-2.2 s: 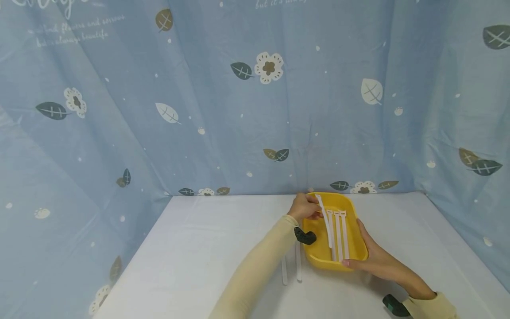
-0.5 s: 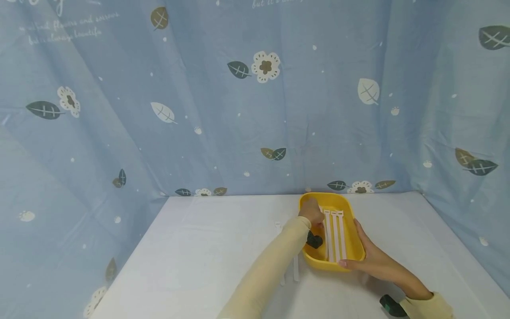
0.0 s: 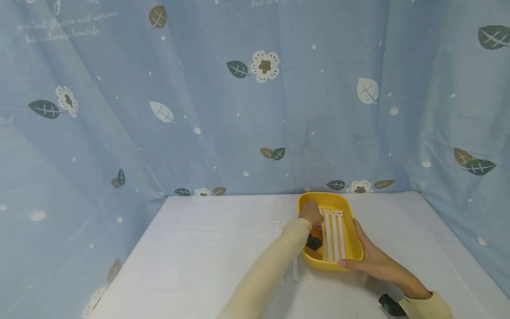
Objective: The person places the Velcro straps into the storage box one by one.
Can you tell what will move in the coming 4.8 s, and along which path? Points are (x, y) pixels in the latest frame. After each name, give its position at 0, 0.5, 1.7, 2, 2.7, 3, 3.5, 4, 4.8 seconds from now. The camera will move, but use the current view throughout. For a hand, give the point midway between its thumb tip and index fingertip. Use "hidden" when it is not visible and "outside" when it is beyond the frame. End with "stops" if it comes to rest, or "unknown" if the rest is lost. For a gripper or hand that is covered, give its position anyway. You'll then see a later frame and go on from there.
white Velcro strap: (295, 261) (295, 261) (295, 261) (295, 261) (295, 261) (295, 261) (295, 261) (295, 261) (293, 247)
left hand: (319, 219) (320, 221) (305, 204) (291, 208) (271, 214) (272, 218) (282, 228) (288, 234) (293, 244)

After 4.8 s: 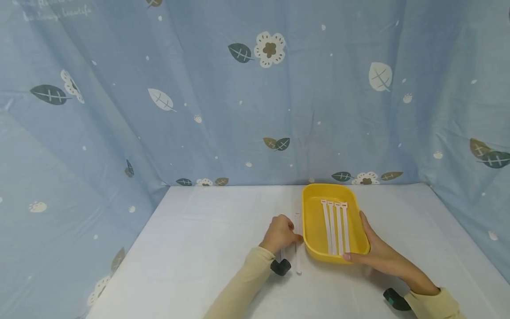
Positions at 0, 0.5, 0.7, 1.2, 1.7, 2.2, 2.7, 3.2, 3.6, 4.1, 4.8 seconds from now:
white Velcro strap: (298, 244) (298, 243) (296, 243) (295, 243) (295, 242) (295, 239) (294, 230) (293, 222) (296, 215) (306, 213) (313, 212)
left hand: (297, 237) (296, 238) (294, 237) (293, 232) (292, 228) (292, 224) (291, 218) (290, 212) (293, 207) (304, 205) (310, 204)

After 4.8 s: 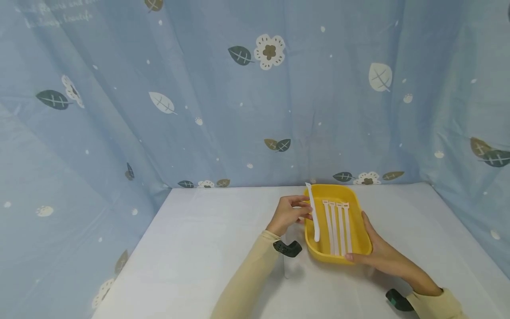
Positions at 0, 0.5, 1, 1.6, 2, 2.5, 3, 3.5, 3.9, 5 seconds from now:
white Velcro strap: (314, 213) (318, 214) (321, 215) (324, 217) (325, 220) (326, 223) (326, 225) stops
left hand: (312, 205) (316, 207) (319, 208) (321, 210) (321, 211) (319, 220) (321, 221) (320, 218) (323, 211) (282, 203)

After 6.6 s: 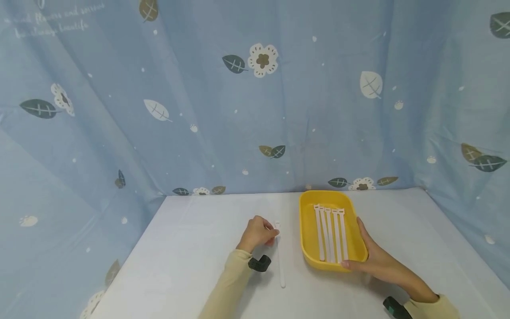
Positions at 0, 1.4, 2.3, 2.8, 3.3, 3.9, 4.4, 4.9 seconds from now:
white Velcro strap: (280, 254) (279, 254) (279, 254) (277, 254) (277, 253) (277, 248) (279, 243) (282, 235)
left hand: (275, 235) (279, 244) (275, 244) (274, 245) (274, 242) (274, 232) (276, 228) (279, 222)

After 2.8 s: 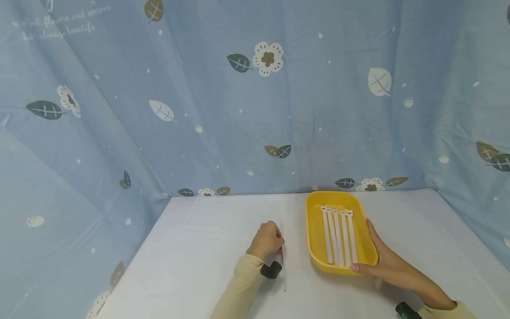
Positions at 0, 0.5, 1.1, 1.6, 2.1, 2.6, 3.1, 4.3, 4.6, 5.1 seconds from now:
white Velcro strap: (284, 256) (283, 255) (283, 250) (285, 245) (288, 237) (295, 229) (303, 222) (318, 224) (319, 225) (320, 227)
left hand: (280, 246) (280, 244) (280, 233) (282, 229) (285, 224) (291, 215) (299, 209) (314, 212) (315, 213) (316, 216)

